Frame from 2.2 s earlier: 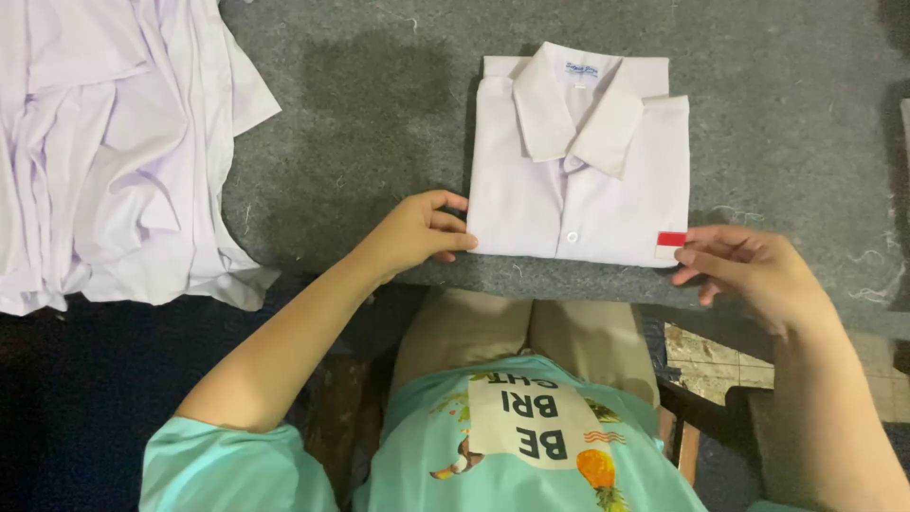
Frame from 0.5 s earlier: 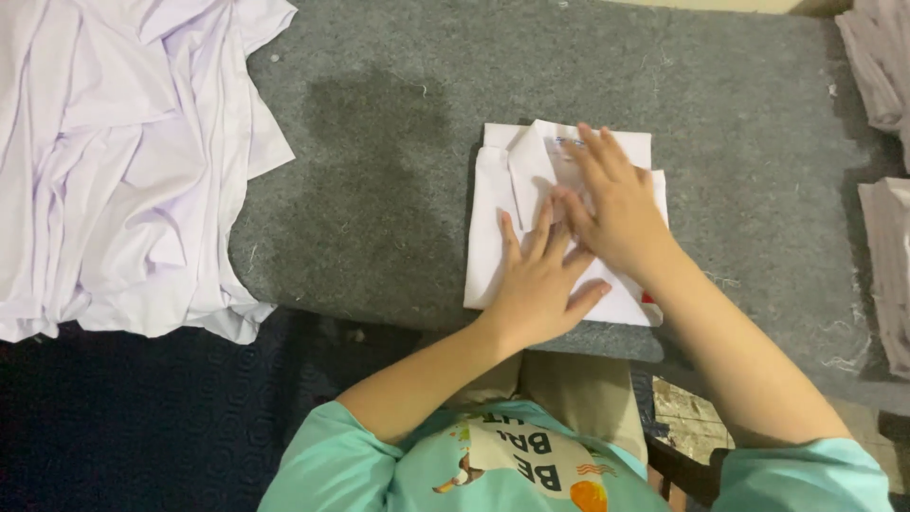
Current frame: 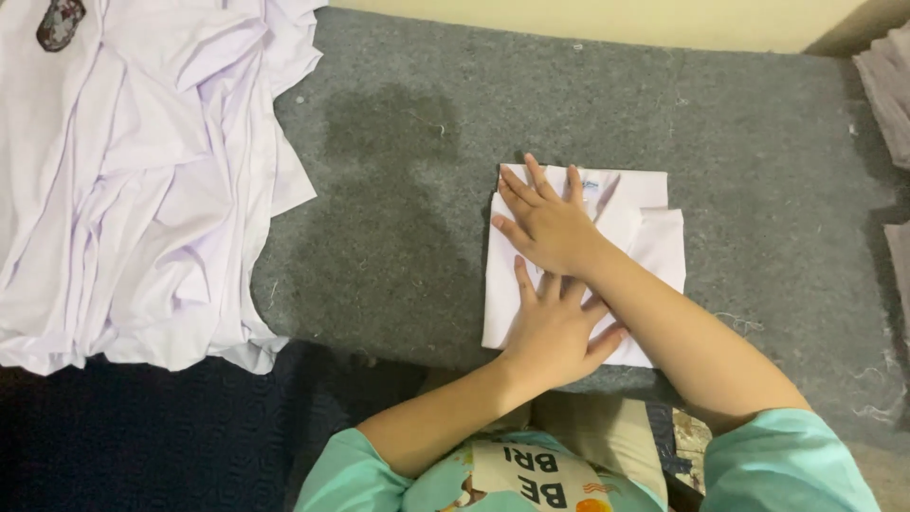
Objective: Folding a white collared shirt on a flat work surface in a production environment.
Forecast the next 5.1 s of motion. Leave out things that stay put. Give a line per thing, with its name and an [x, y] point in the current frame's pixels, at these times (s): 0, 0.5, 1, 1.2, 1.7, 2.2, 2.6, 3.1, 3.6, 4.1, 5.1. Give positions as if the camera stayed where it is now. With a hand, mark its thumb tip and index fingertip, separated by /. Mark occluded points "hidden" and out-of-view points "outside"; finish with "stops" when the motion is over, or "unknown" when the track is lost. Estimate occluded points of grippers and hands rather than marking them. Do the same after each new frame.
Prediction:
left hand: [620, 332]/[613, 290] [645, 356]/[627, 279] [646, 382]/[632, 279] [651, 374]/[627, 280] [651, 371]/[628, 287] [510, 267]/[487, 255] [507, 330]/[476, 352] [498, 329]/[472, 347] [502, 234]/[485, 241] [574, 307]/[573, 292] [560, 286]/[539, 232]
right hand: [492, 218]/[501, 185] [645, 185]/[656, 203] [653, 163]/[668, 187] [632, 172]/[650, 197] [612, 173]/[640, 195] [682, 209]/[691, 248] [660, 350]/[681, 392] [665, 365]/[683, 411] [659, 272]/[684, 279] [701, 271]/[695, 276] [555, 256]/[543, 217]

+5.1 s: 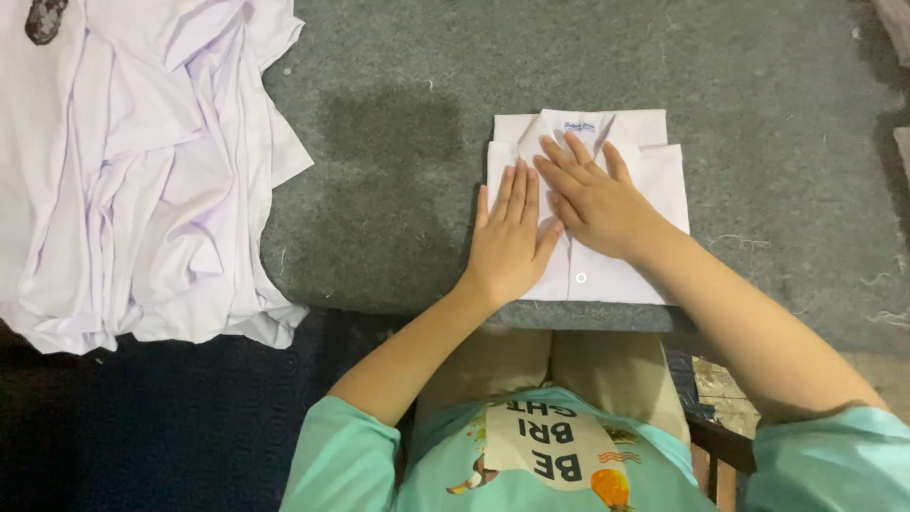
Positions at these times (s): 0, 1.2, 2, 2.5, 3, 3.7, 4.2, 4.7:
left hand: [560, 227]/[535, 175] [527, 197]/[491, 148] [533, 147]/[509, 107] [565, 261]/[522, 186] [547, 231]/[527, 191] [609, 295]/[585, 231] [492, 242]/[448, 198] [561, 303]/[545, 242]
right hand: [552, 196]/[537, 160] [552, 119]/[552, 111] stops

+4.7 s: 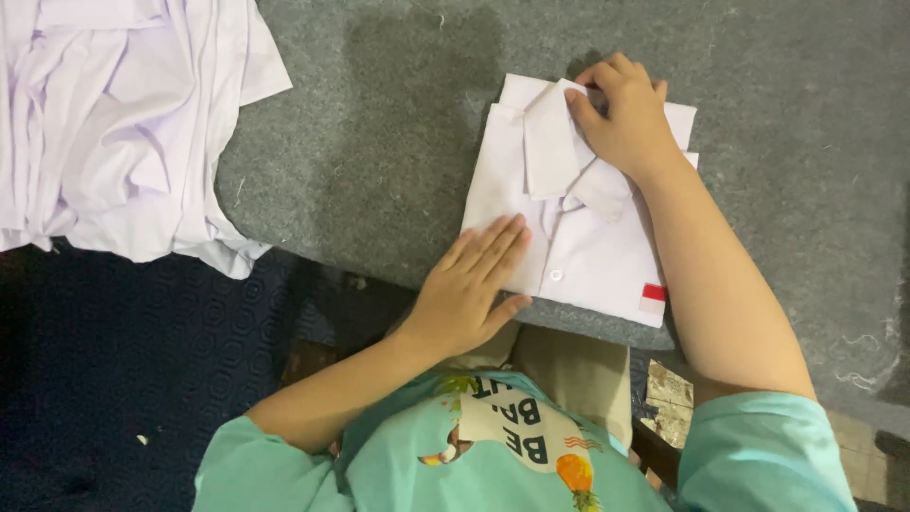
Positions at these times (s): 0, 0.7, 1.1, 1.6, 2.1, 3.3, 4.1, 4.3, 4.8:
left hand: [530, 301]/[528, 232] [640, 124]/[605, 129] [634, 123]/[611, 128] [644, 125]/[620, 134] [628, 140]/[587, 152] [583, 176]/[566, 165] [584, 172]/[571, 177] stops
right hand: [573, 95]/[578, 89] [640, 185]/[631, 191] [563, 305]/[599, 247] [557, 273]/[582, 226] [555, 287]/[569, 227] [539, 279]/[569, 214] [536, 283]/[556, 220] [530, 282]/[557, 216] [540, 291]/[545, 232]

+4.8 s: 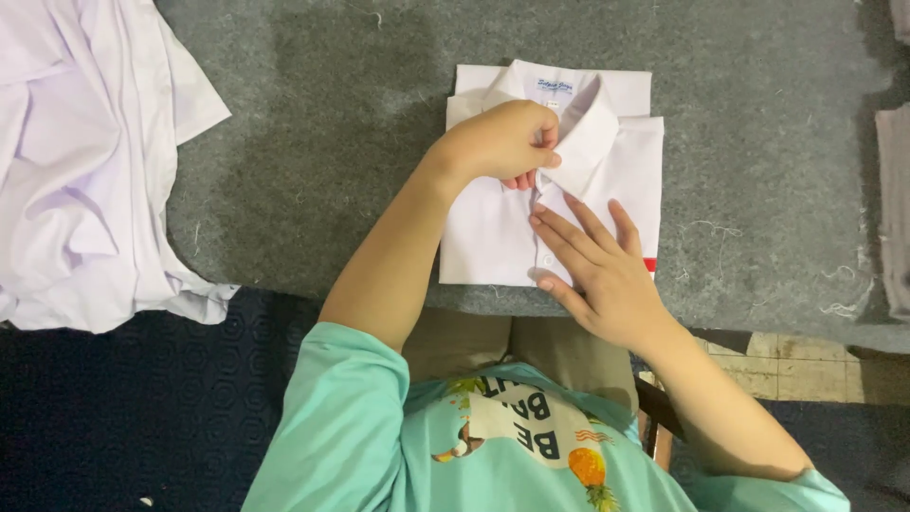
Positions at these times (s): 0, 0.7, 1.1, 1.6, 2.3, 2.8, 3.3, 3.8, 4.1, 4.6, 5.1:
left hand: [553, 158]/[550, 157] [549, 158]/[545, 162] [560, 153]/[547, 166] [588, 119]/[556, 141] [602, 165]/[618, 117] [595, 156]/[616, 112] [575, 105]/[588, 60] [447, 52]/[458, 63] [467, 72]/[462, 64] [488, 69]/[469, 38] [487, 26]/outside
right hand: [536, 282]/[530, 222] [528, 324]/[531, 237] [564, 249]/[583, 191] [526, 311]/[514, 244] [574, 283]/[590, 201] [585, 245]/[615, 170] [629, 222]/[645, 147] [617, 198]/[627, 136] [651, 115]/[661, 70] [605, 104]/[596, 82] [603, 106]/[602, 70]

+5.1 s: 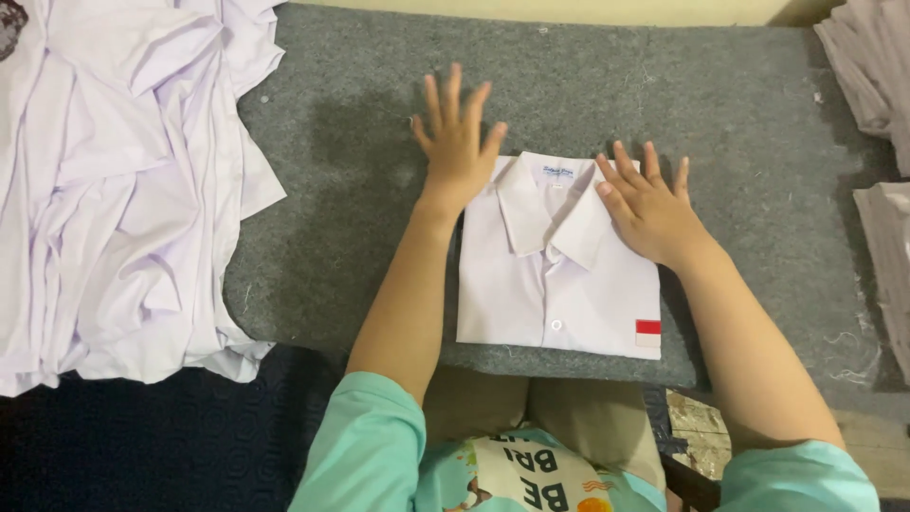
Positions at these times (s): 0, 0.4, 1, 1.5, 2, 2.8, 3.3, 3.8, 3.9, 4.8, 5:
left hand: [499, 127]/[486, 88] [587, 211]/[564, 148] [583, 212]/[558, 152] [592, 233]/[557, 149] [585, 284]/[587, 176] [584, 206]/[584, 175] [580, 211]/[586, 171] [577, 214]/[583, 164] [578, 212]/[586, 163] [506, 179]/[494, 161] [506, 180]/[494, 161]
right hand: [600, 187]/[599, 158] [586, 182]/[616, 137] [578, 194]/[603, 127] [592, 188]/[611, 120] [575, 225]/[592, 137] [606, 248]/[611, 279] [594, 275]/[590, 268] [593, 278]/[590, 276] [592, 276]/[591, 275] [508, 259]/[530, 255] [510, 262]/[521, 257]

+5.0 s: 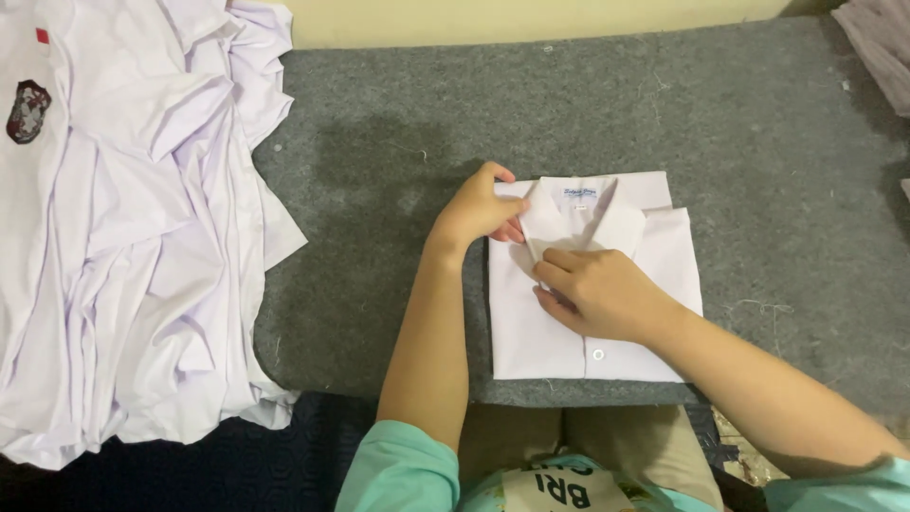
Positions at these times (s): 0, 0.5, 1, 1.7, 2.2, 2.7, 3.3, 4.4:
left hand: [526, 206]/[511, 185] [559, 190]/[549, 174] [567, 189]/[563, 174] [556, 177]/[557, 174] [547, 168]/[542, 172] [532, 181]/[527, 183] [550, 193]/[542, 185] [529, 185]/[477, 120]
right hand: [541, 292]/[551, 286] [562, 244]/[565, 248] [600, 193]/[605, 182] [602, 186]/[598, 185] [621, 169]/[618, 181] [624, 169]/[619, 180] [616, 173]/[616, 190] [632, 202]/[678, 105]

